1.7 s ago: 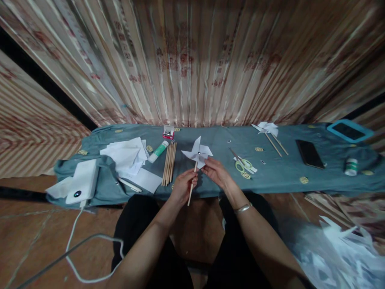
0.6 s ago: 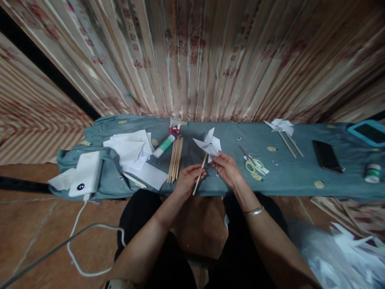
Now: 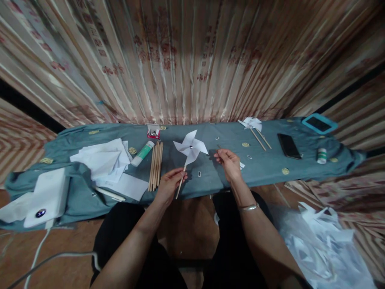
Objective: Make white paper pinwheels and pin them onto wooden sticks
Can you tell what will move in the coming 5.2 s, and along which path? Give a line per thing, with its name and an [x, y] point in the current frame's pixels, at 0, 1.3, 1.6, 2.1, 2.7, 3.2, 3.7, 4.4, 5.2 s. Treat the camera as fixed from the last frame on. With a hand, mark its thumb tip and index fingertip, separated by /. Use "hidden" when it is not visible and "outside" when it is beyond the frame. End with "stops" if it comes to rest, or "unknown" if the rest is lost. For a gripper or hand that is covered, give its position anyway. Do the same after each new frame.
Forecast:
white paper pinwheel on a wooden stick: [191, 150] [199, 153] [198, 153] [197, 152] [197, 152] [197, 153] [198, 153] [203, 156] [202, 157]
left hand: [189, 171]/[185, 170] [193, 173]/[189, 171] [193, 173]/[189, 171] [193, 173]/[189, 170] [193, 173]/[189, 170] [193, 173]/[190, 171] [194, 174]/[190, 171] [195, 176]/[192, 173] [195, 176]/[192, 174]
right hand: [217, 149]/[217, 153] [213, 157]/[213, 157] [211, 158]/[211, 160] [209, 160]/[207, 162] [206, 162]/[206, 165] [202, 164]/[202, 168] [211, 155]/[206, 159] [219, 148]/[216, 150] [212, 155]/[211, 152]

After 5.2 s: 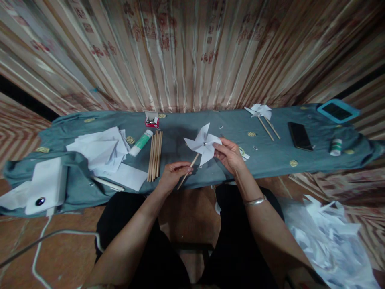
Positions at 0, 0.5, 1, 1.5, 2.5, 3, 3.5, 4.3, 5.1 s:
white paper pinwheel on a wooden stick: [203, 147] [205, 148] [204, 147] [201, 145] [199, 143] [197, 142] [197, 142] [196, 141] [200, 143]
right hand: [213, 145]/[212, 142] [214, 145]/[210, 143] [207, 148]/[206, 143] [212, 146]/[207, 147] [195, 157]/[193, 162] [218, 143]/[217, 142] [209, 147]/[210, 148] [201, 153]/[201, 154] [215, 145]/[216, 144]

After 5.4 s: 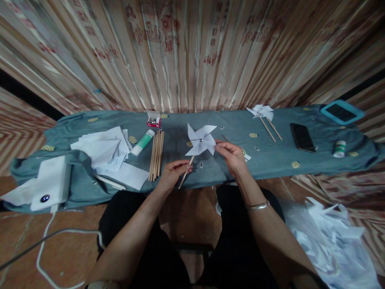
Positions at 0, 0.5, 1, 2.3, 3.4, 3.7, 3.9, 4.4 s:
white paper pinwheel on a wooden stick: [200, 143] [197, 142] [197, 142] [192, 141] [160, 138] [171, 144] stops
left hand: [194, 166]/[191, 162] [193, 165]/[190, 162] [193, 165]/[190, 161] [191, 165]/[189, 161] [178, 161]/[175, 159] [183, 167]/[181, 163] stops
right hand: [214, 147]/[217, 147] [209, 151]/[212, 150] [204, 154]/[206, 154] [188, 152]/[192, 156] [185, 157]/[185, 160] [199, 147]/[199, 146] [196, 149]/[196, 151] [185, 159]/[187, 162]

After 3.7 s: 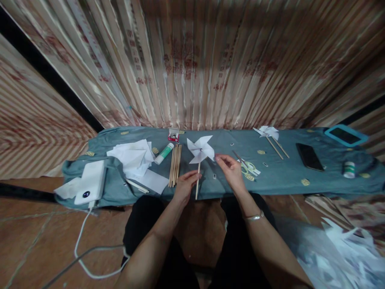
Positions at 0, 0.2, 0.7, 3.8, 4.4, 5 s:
white paper pinwheel on a wooden stick: [200, 153] [201, 152] [200, 152] [258, 137] stops
left hand: [203, 174]/[199, 172] [202, 174]/[199, 172] [202, 174]/[198, 171] [148, 190]/[145, 199] [132, 174]/[135, 170] [130, 171]/[133, 169]
right hand: [216, 158]/[215, 158] [213, 160]/[213, 162] [204, 168]/[204, 170] [199, 168]/[199, 168] stops

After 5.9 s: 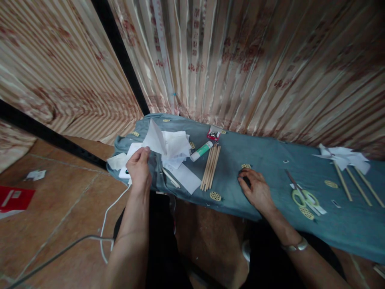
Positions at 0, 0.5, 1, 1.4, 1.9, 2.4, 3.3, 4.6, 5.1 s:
small square of white paper: [154, 139] [205, 148] [257, 189] [266, 187] [265, 184] [260, 184] [256, 187] [281, 193] [278, 197]
left hand: [150, 147]/[147, 150] [185, 161]/[185, 161] [240, 200]/[245, 198] [241, 191]/[244, 188] [243, 196]/[251, 188] [247, 209]/[252, 195] [247, 213]/[249, 196] [245, 197]/[256, 180] [253, 195]/[261, 188]
right hand: [240, 178]/[238, 177] [242, 181]/[240, 172] [253, 202]/[250, 195] [260, 197]/[257, 198] [256, 187]/[258, 192] [255, 186]/[258, 192] [258, 195]/[258, 189] [263, 197]/[263, 199] [267, 207]/[256, 203]

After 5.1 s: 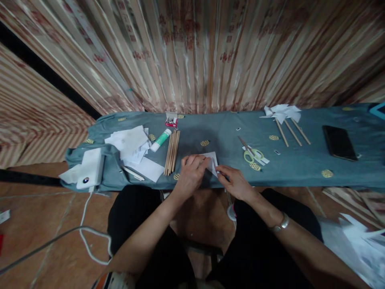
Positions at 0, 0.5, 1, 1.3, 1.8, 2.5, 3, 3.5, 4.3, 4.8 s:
small square of white paper: [209, 162] [205, 164] [203, 169] [200, 166] [196, 166] [196, 167] [195, 166] [196, 164] [200, 165] [197, 167]
left hand: [205, 168]/[211, 160] [203, 172]/[205, 172] [198, 179]/[199, 177] [193, 176]/[194, 174] [190, 176]/[193, 168] [189, 176]/[192, 171] [191, 176]/[192, 170] [202, 183]/[203, 169] [197, 184]/[202, 171] [184, 194]/[190, 178]
right hand: [219, 174]/[212, 174] [220, 175]/[208, 172] [215, 175]/[209, 175] [209, 170]/[209, 171] [203, 162]/[204, 165] [201, 161]/[205, 164] [201, 162]/[204, 164] [201, 161]/[204, 164] [212, 164]/[211, 161] [213, 163]/[211, 161]

